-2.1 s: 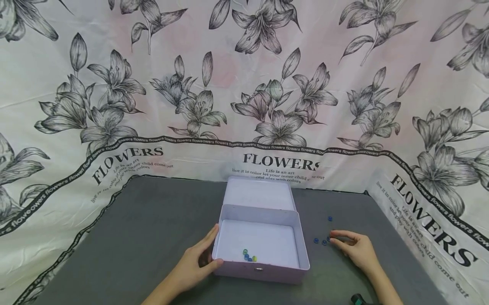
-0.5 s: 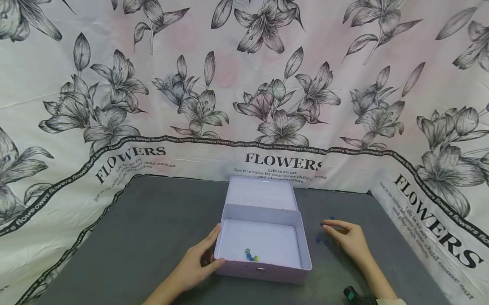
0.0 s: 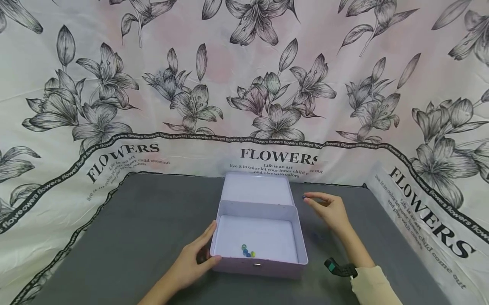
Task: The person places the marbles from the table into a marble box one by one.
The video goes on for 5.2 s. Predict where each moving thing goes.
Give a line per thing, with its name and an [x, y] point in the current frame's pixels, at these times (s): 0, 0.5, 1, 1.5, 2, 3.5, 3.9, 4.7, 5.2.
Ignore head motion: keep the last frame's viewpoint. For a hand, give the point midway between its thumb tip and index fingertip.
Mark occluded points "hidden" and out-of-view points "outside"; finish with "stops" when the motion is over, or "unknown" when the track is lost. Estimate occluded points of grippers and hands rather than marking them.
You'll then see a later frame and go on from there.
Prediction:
blue glass marble: [303, 197] [284, 186] [260, 181] [247, 196] [244, 210] [248, 250] stops
right hand: [308, 197] [289, 186] [266, 180] [253, 195] [249, 210] [266, 200] [296, 195] [328, 225] [326, 231]

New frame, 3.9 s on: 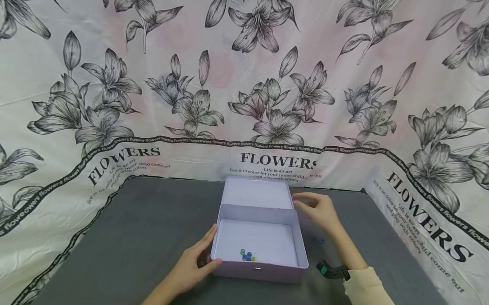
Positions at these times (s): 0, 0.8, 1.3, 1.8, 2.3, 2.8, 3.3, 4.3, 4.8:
blue glass marble: [322, 241] [322, 241] [322, 241] [320, 241] [320, 235] [315, 219] [291, 197] [250, 194] [246, 214]
right hand: [296, 199] [328, 229] [326, 235] [323, 241] [324, 234] [318, 219] [295, 198] [255, 195] [250, 213]

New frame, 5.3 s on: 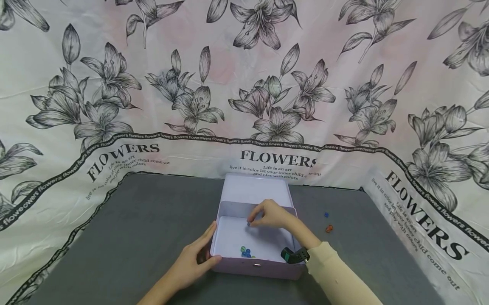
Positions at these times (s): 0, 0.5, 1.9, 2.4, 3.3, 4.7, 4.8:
blue glass marble: [248, 225] [251, 227] [239, 248] stops
blue glass marble: [313, 236] [313, 236] [313, 236] [313, 236] [312, 231] [276, 192] [272, 192]
right hand: [253, 223] [257, 227] [318, 211] [315, 232] [315, 229] [280, 191] [276, 191]

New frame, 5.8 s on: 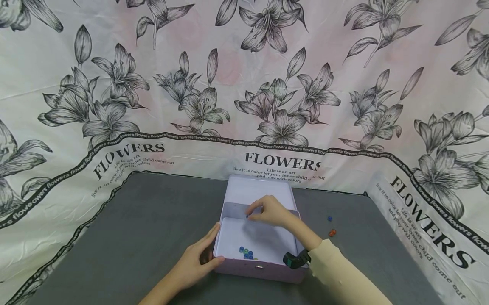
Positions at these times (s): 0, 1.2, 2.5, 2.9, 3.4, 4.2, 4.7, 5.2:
blue glass marble: [248, 216] [251, 248] stops
red-orange glass marble: [334, 231] [334, 231] [334, 231] [334, 231] [336, 230] [319, 209] [293, 203] [264, 214]
right hand: [251, 216] [265, 212] [332, 230] [334, 230] [339, 230] [321, 208] [296, 204] [268, 214]

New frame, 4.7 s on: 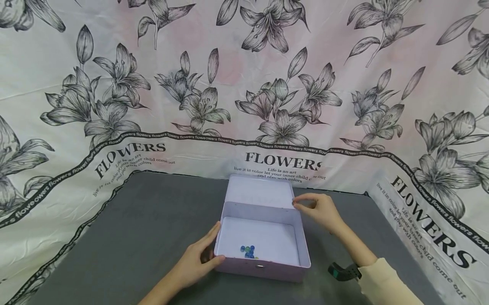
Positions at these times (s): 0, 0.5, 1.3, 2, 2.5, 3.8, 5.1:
red-orange glass marble: [293, 202] [265, 213] [247, 225] [248, 227] [249, 244] stops
right hand: [297, 203] [269, 213] [251, 224] [253, 226] [254, 219] [336, 222] [333, 229]

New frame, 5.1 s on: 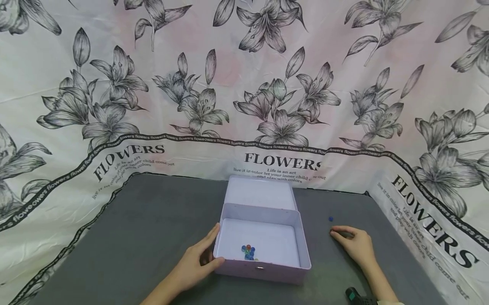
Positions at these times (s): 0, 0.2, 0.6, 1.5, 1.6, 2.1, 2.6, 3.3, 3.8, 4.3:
red-orange glass marble: [332, 230] [331, 226] [327, 208] [287, 186] [280, 187] [255, 199] [246, 216] [245, 230] [249, 236] [249, 236]
right hand: [333, 229] [333, 226] [329, 206] [291, 186] [285, 187] [260, 199] [251, 216] [250, 228] [260, 210] [308, 199]

